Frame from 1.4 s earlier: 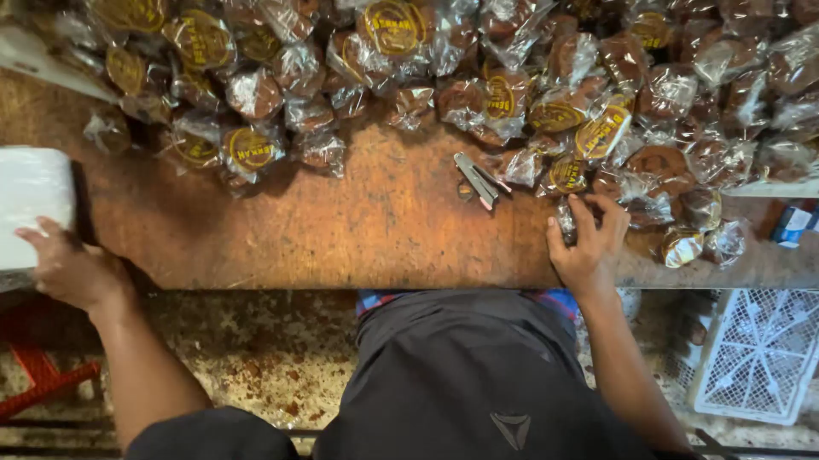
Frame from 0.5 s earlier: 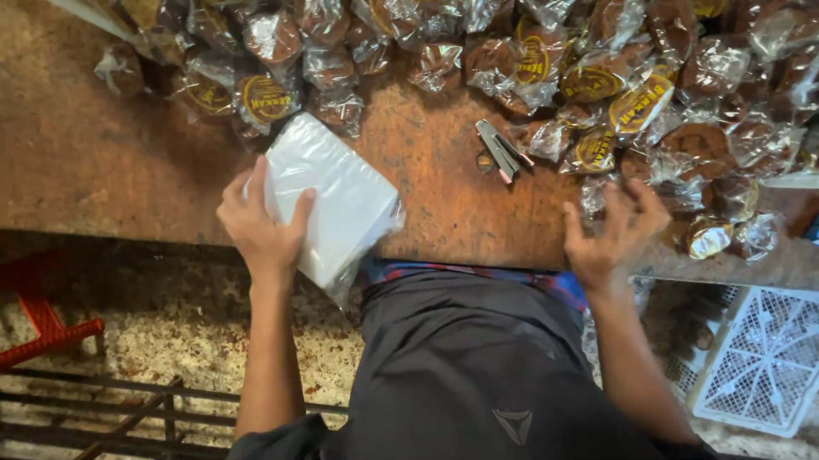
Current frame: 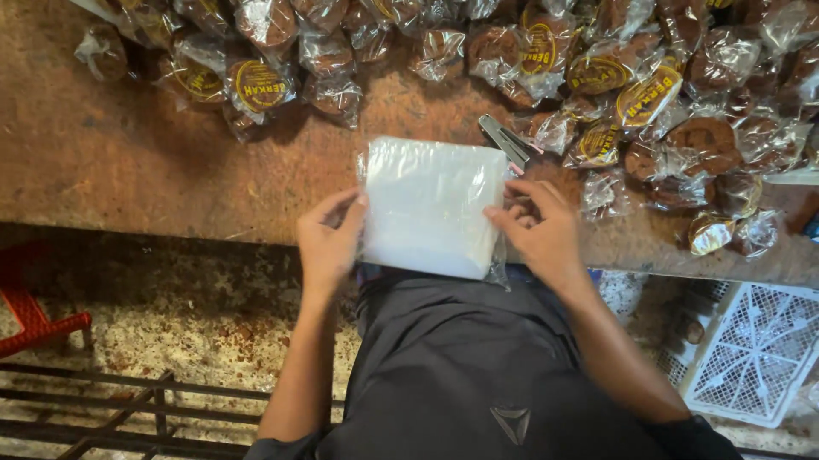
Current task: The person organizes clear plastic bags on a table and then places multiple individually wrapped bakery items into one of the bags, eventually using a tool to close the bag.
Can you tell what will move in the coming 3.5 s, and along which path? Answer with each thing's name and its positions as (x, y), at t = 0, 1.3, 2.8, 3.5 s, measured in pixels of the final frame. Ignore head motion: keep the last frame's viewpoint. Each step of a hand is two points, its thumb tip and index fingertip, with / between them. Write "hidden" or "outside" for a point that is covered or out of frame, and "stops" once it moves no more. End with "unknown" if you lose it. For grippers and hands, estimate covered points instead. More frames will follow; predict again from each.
flat stack of clear plastic bags: hidden hidden (378, 201) (278, 171)
left hand: (368, 202)/(363, 191) (399, 212)/(368, 189) (358, 199)/(350, 186) (264, 197)/(226, 190)
right hand: (491, 211)/(509, 187) (484, 221)/(497, 235) (483, 221)/(493, 239) (500, 215)/(526, 168)

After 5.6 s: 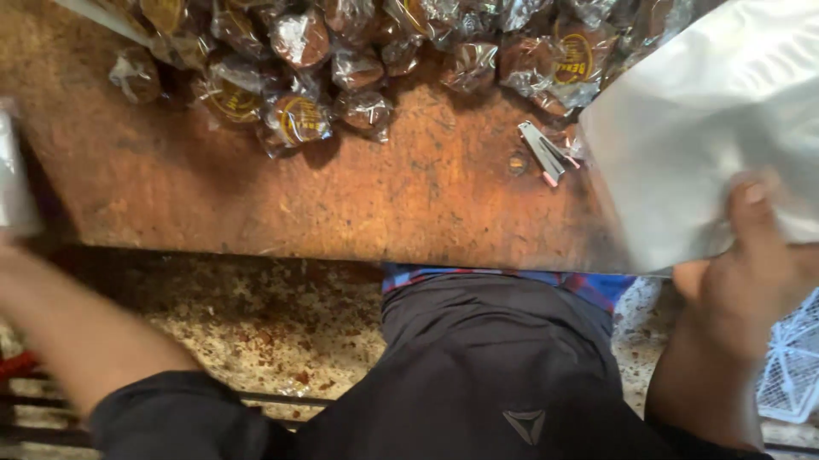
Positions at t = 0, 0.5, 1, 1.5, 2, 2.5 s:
flat stack of clear plastic bags: (710, 134) (619, 127) (431, 185) (323, 202) (271, 201) (274, 201)
right hand: (741, 181)/(786, 141) (562, 193)/(582, 170) (423, 245)/(403, 211) (447, 266)/(435, 226) (475, 246)/(472, 217) (518, 236)/(522, 205)

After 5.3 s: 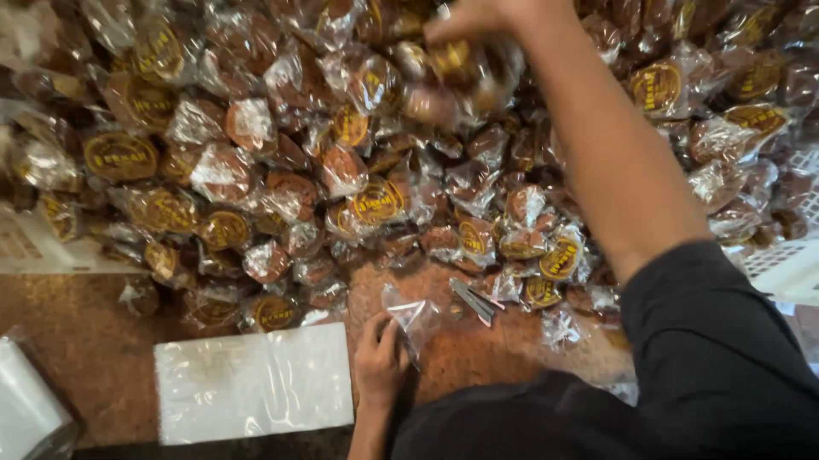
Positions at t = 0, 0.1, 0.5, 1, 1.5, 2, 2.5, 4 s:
single clear plastic bag: (409, 319) (412, 320) (404, 333) (404, 325) (368, 327) (377, 329) (374, 332) (393, 339)
wrapped round cake with yellow label: hidden hidden hidden hidden hidden (526, 141) (477, 269) (419, 324)
wrapped round cake with yellow label: hidden hidden (474, 319) (474, 319) (445, 339) (453, 365) stops
left hand: (391, 335)/(397, 323) (392, 338)/(397, 324) (400, 340)/(399, 321) (404, 331)/(401, 321) (360, 334)/(360, 307) (373, 344)/(377, 318) (364, 341)/(364, 317) (408, 349)/(407, 293)

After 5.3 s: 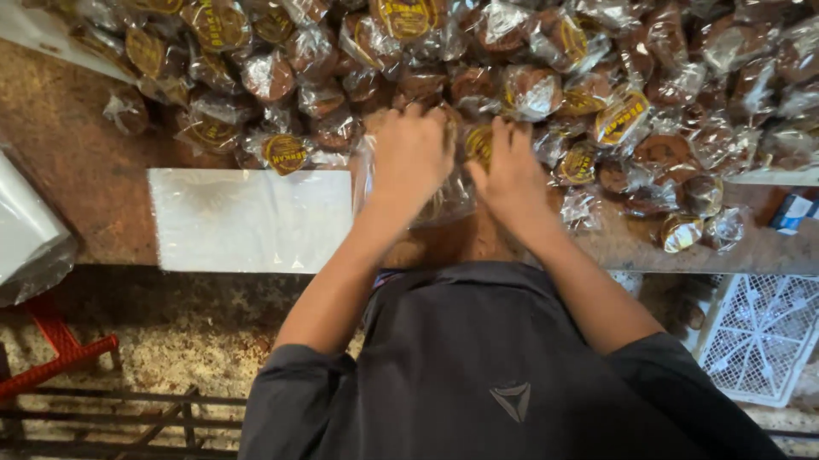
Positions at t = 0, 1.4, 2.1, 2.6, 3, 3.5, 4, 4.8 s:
single clear plastic bag: (416, 185) (419, 178) (415, 181) (403, 186) (408, 160) (420, 189) (430, 171) (449, 172)
wrapped round cake with yellow label: hidden hidden (419, 193) (391, 198) (393, 181) (424, 201) (412, 205) hidden
wrapped round cake with yellow label: (482, 144) hidden (469, 124) (444, 137) (423, 148) hidden hidden (422, 166)
left hand: (443, 140)/(438, 122) (484, 161)/(468, 151) (401, 162)/(402, 159) (421, 154)/(436, 153) (370, 157)/(359, 137) (442, 129)/(422, 154) (449, 117)/(454, 109) (438, 173)/(414, 135)
right hand: (474, 168)/(497, 126) (495, 248)/(481, 227) (475, 122)/(482, 92) (437, 175)/(428, 164) (434, 148)/(451, 157) (462, 166)/(452, 150) (462, 169)/(459, 177) (445, 193)/(444, 157)

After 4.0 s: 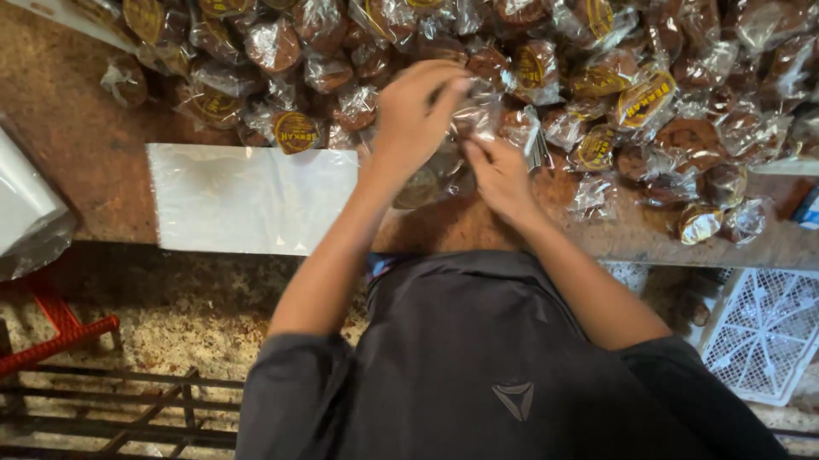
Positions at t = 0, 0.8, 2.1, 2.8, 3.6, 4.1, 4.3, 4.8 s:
single clear plastic bag: (438, 151) (456, 154) (437, 147) (452, 152) (425, 162) (421, 163) (418, 161) (429, 172)
wrapped round cake with yellow label: (417, 187) hidden hidden (414, 177) (399, 186) (401, 186) (398, 185) (392, 186)
wrapped round cake with yellow label: hidden (435, 134) hidden (395, 132) (389, 132) (397, 133) (395, 134) (413, 141)
wrapped round cake with yellow label: hidden hidden hidden (592, 150) (535, 201) (488, 183) (486, 175) (441, 184)
left hand: (459, 92)/(465, 83) (446, 153)/(422, 112) (474, 140)/(452, 96) (540, 152)/(549, 116) (456, 170)/(457, 165) (456, 196)/(470, 131) (451, 207)/(464, 137) (488, 224)/(509, 183)
right hand: (470, 151)/(467, 158) (452, 174)/(452, 137) (560, 116)/(602, 62) (565, 148)/(583, 97) (527, 218)/(522, 192) (499, 187)/(480, 166) (480, 189)/(474, 151) (451, 204)/(451, 183)

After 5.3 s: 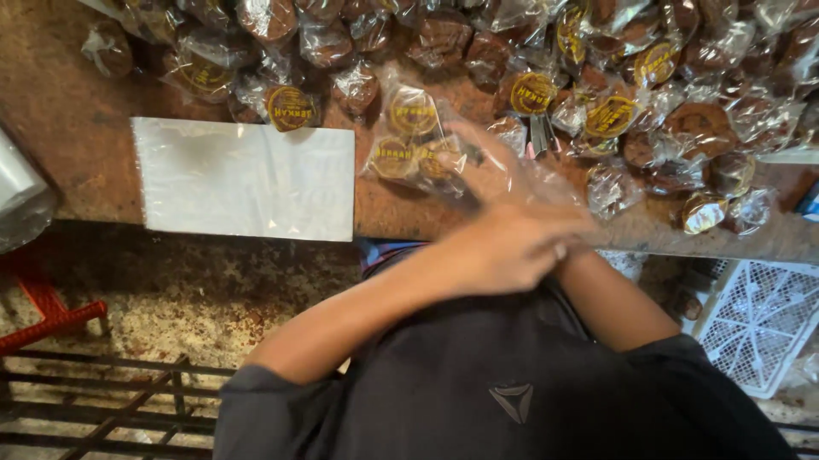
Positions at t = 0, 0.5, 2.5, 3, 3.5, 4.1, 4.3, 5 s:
single clear plastic bag: (448, 151) (460, 149) (475, 137) (451, 148) (447, 145) (423, 153) (421, 155) (432, 157)
wrapped round cake with yellow label: (393, 157) hidden (400, 161) (398, 167) (395, 165) (383, 170) (379, 170) hidden
wrapped round cake with yellow label: (411, 112) hidden hidden (391, 117) (391, 115) (392, 121) (389, 122) hidden
wrapped round cake with yellow label: (442, 158) (443, 137) (437, 125) (438, 132) (435, 129) (429, 154) (422, 155) hidden
wrapped round cake with yellow label: hidden hidden outside (559, 198) (585, 189) (461, 187) (444, 178) (445, 182)
left hand: (545, 238)/(576, 218) (455, 156)/(439, 91) unknown
right hand: (442, 159)/(447, 130) (450, 145)/(460, 133) (649, 4)/outside (534, 217)/(544, 194) (551, 211)/(572, 162) (514, 192)/(499, 184) (486, 178)/(469, 154) (462, 172)/(449, 157)

